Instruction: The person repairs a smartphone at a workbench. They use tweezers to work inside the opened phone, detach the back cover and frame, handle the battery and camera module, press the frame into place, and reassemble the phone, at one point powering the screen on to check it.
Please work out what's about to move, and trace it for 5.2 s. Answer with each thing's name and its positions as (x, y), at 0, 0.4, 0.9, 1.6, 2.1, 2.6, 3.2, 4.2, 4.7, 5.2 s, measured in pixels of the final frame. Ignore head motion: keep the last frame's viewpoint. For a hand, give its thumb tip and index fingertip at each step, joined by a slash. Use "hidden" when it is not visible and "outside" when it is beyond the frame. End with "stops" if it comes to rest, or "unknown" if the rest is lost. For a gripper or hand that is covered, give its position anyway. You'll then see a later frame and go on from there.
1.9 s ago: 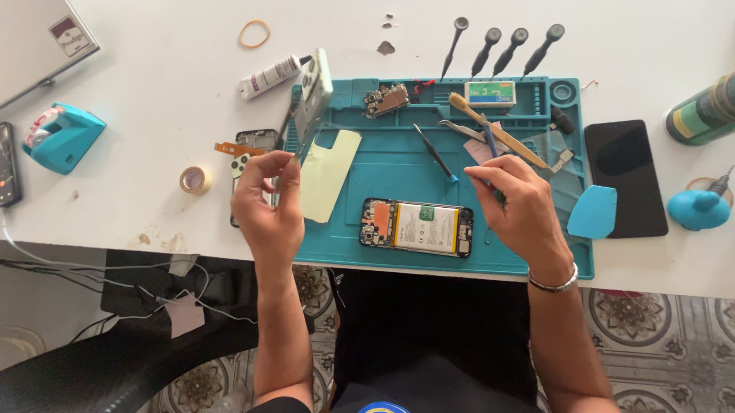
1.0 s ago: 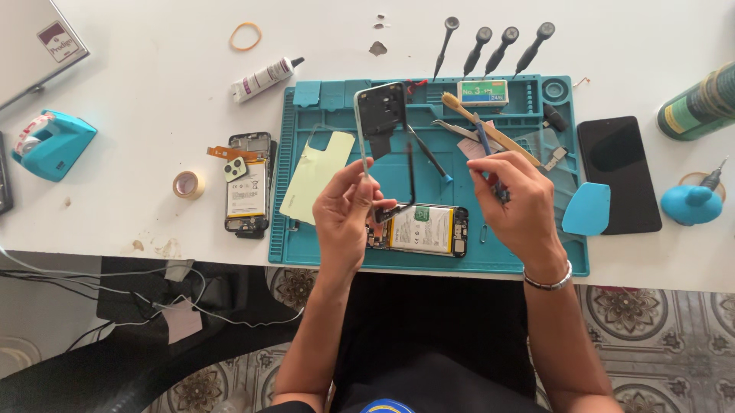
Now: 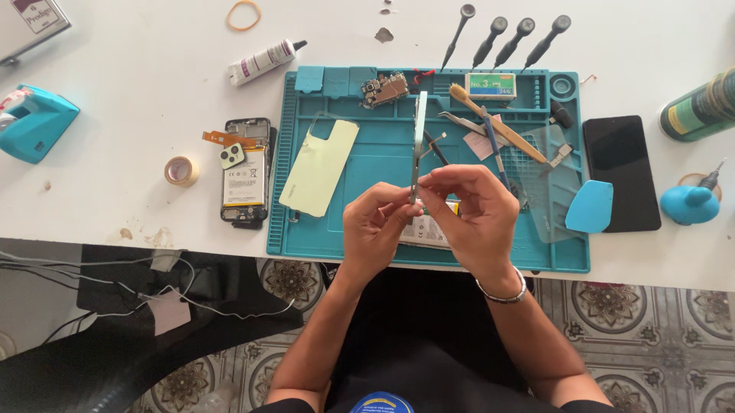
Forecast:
light green phone midframe with camera lenses: (418, 149) (410, 143) (406, 144) (395, 139) (389, 137) (381, 145) (347, 172) (348, 200) (374, 125) (355, 160)
left hand: (415, 207)/(414, 195) (404, 200)/(403, 185) (397, 200)/(398, 184) (397, 198)/(396, 188) (389, 196)/(390, 186) (373, 196)/(365, 176) (337, 203)/(307, 145) (359, 198)/(348, 184) (352, 199)/(326, 170) (339, 200)/(343, 193)
right hand: (423, 194)/(435, 174) (408, 183)/(420, 167) (403, 189)/(415, 170) (398, 192)/(415, 169) (386, 194)/(392, 170) (381, 190)/(385, 177) (371, 215)/(373, 203) (369, 190)/(361, 190) (392, 172)/(397, 164) (355, 192)/(347, 187)

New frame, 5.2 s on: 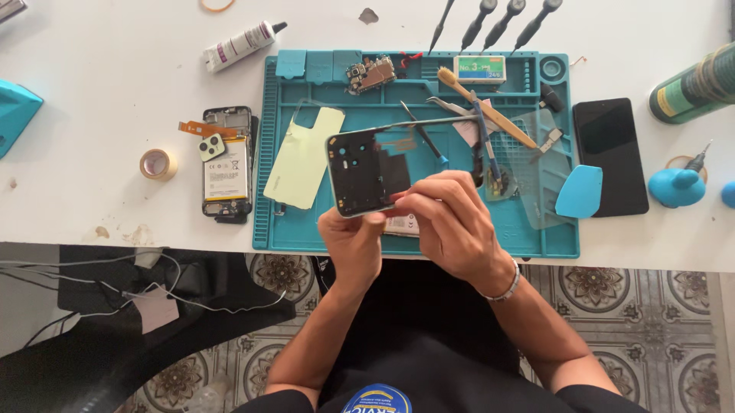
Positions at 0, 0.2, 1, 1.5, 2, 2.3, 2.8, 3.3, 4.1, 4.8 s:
light green phone midframe with camera lenses: (404, 164) (414, 158) (365, 146) (364, 157) (358, 165) (357, 170) (357, 170) (359, 173) (349, 169) (337, 177)
left hand: (383, 206)/(387, 198) (364, 197)/(376, 189) (332, 183)/(336, 171) (321, 193)/(322, 180) (315, 198)/(318, 191) (313, 200)/(317, 196) (316, 202)/(318, 196) (313, 206)/(316, 200) (294, 179)/(287, 149) (277, 170)/(282, 153)
right hand: (409, 200)/(405, 196) (410, 194)/(398, 189) (461, 158)/(464, 147) (420, 179)/(429, 177) (340, 193)/(341, 183) (338, 204)/(342, 189) (342, 204)/(337, 193) (340, 213)/(341, 197) (415, 171)/(405, 164) (392, 186)/(386, 176)

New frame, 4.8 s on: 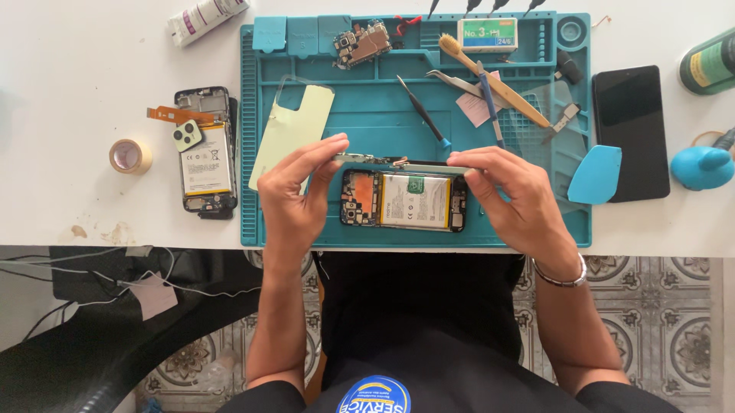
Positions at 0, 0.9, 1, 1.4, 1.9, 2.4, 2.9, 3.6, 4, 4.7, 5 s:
light green phone midframe with camera lenses: (404, 163) (400, 198) (403, 199) (406, 207) (407, 216) (406, 220) (404, 219) (406, 224) (404, 221) (395, 210) (398, 219)
opened phone body with green-stickered battery: (404, 201) (404, 201) (404, 201) (407, 208) (408, 214) (407, 216) (406, 214) (407, 217) (406, 215) (398, 209) (399, 215)
left hand: (337, 157)/(344, 139) (332, 216)/(346, 201) (333, 221)/(351, 207) (335, 235)/(355, 222) (351, 253)/(354, 236) (389, 263)/(369, 188) (388, 257)/(367, 190) (407, 260)/(374, 186) (401, 263)/(373, 187) (390, 212)/(372, 176) (389, 225)/(374, 182)
right hand: (465, 172)/(455, 160) (463, 225)/(449, 211) (462, 233)/(447, 218) (461, 248)/(443, 230) (457, 260)/(441, 237) (441, 264)/(439, 202) (436, 261)/(431, 198) (440, 264)/(433, 206) (439, 263)/(432, 205) (419, 251)/(420, 179) (421, 249)/(425, 191)

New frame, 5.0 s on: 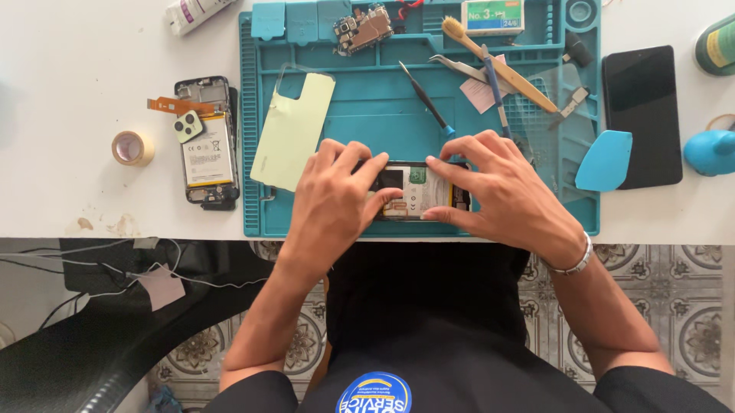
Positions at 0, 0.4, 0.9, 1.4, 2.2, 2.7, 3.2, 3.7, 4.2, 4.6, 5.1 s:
light green phone midframe with camera lenses: (407, 190) (402, 189) (393, 187) (377, 136) (372, 157) (369, 157) (372, 167) (377, 165) (376, 168) (370, 165) (360, 170)
opened phone body with green-stickered battery: (407, 192) (403, 190) (394, 189) (380, 141) (374, 163) (372, 163) (375, 171) (381, 169) (379, 171) (373, 168) (364, 173)
left hand: (399, 196)/(384, 156) (391, 188)/(377, 156) (383, 185)/(374, 154) (365, 137)/(352, 104) (358, 160)/(340, 133) (357, 157)/(347, 126) (357, 163)/(343, 139) (362, 159)/(349, 138) (361, 161)/(358, 136) (358, 162)/(352, 137) (347, 168)/(341, 142)
right hand: (428, 218)/(432, 164) (426, 198)/(437, 154) (403, 218)/(409, 159) (405, 176)/(402, 98) (391, 197)/(384, 127) (393, 138)/(393, 135) (402, 151)/(394, 142) (438, 136)/(433, 140) (437, 138)/(431, 141) (418, 141)/(418, 140) (389, 145)/(391, 147)

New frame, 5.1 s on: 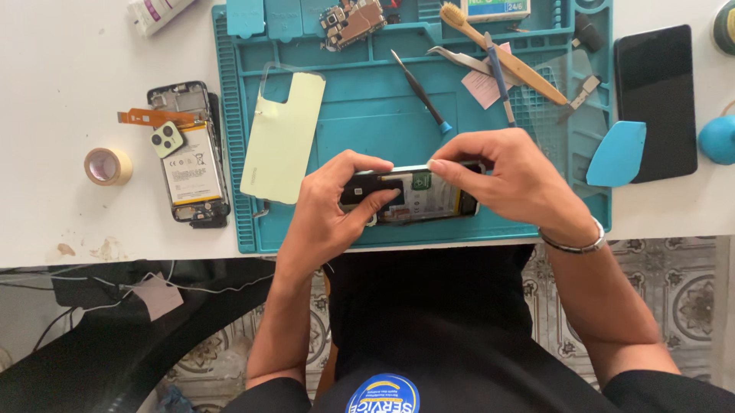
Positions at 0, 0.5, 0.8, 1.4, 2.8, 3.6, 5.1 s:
light green phone midframe with camera lenses: (407, 194) (410, 194) (417, 189) (413, 201) (414, 222) (417, 235) (331, 308)
opened phone body with green-stickered battery: (409, 195) (412, 195) (420, 190) (415, 202) (417, 223) (420, 236) (337, 310)
left hand: (395, 194)/(388, 168) (364, 172)/(372, 161) (345, 155)/(377, 174) (395, 244)/(378, 166) (375, 265)/(378, 231) (377, 276)/(372, 237) (276, 382)/(253, 295)
right hand: (436, 165)/(435, 166) (432, 157)/(437, 162) (440, 151)/(441, 157) (429, 164)/(433, 163) (417, 274)/(402, 249) (425, 300)/(413, 271) (347, 354)/(345, 315)

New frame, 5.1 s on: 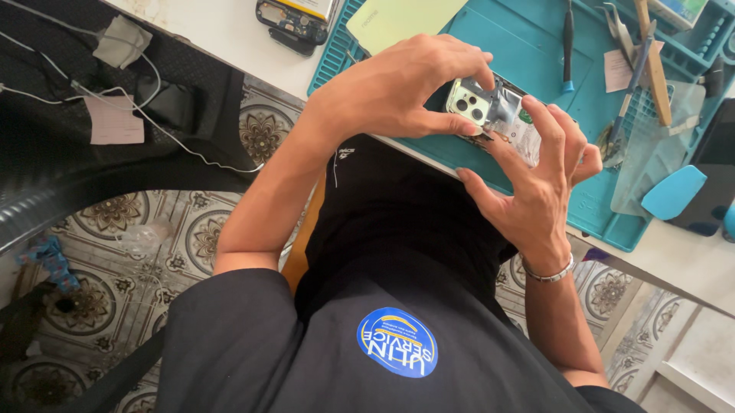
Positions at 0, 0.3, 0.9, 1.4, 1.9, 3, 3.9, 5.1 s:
light green phone midframe with camera lenses: (505, 123) (506, 125) (507, 127) (507, 126) (507, 128) (519, 137) (534, 150) (525, 151)
opened phone body with green-stickered battery: (509, 125) (509, 127) (510, 129) (511, 128) (511, 130) (521, 140) (536, 152) (526, 154)
left hand: (474, 138)/(486, 88) (474, 141)/(485, 90) (476, 145)/(486, 92) (475, 142)/(487, 92) (474, 145)/(486, 92) (463, 157)/(499, 101) (477, 171)/(520, 116) (475, 174)/(512, 107)
right hand: (458, 173)/(481, 144) (460, 177)/(482, 147) (463, 181)/(487, 146) (462, 181)/(484, 148) (468, 191)/(489, 152) (467, 209)/(495, 154) (472, 222)/(500, 163) (501, 195)/(513, 191)

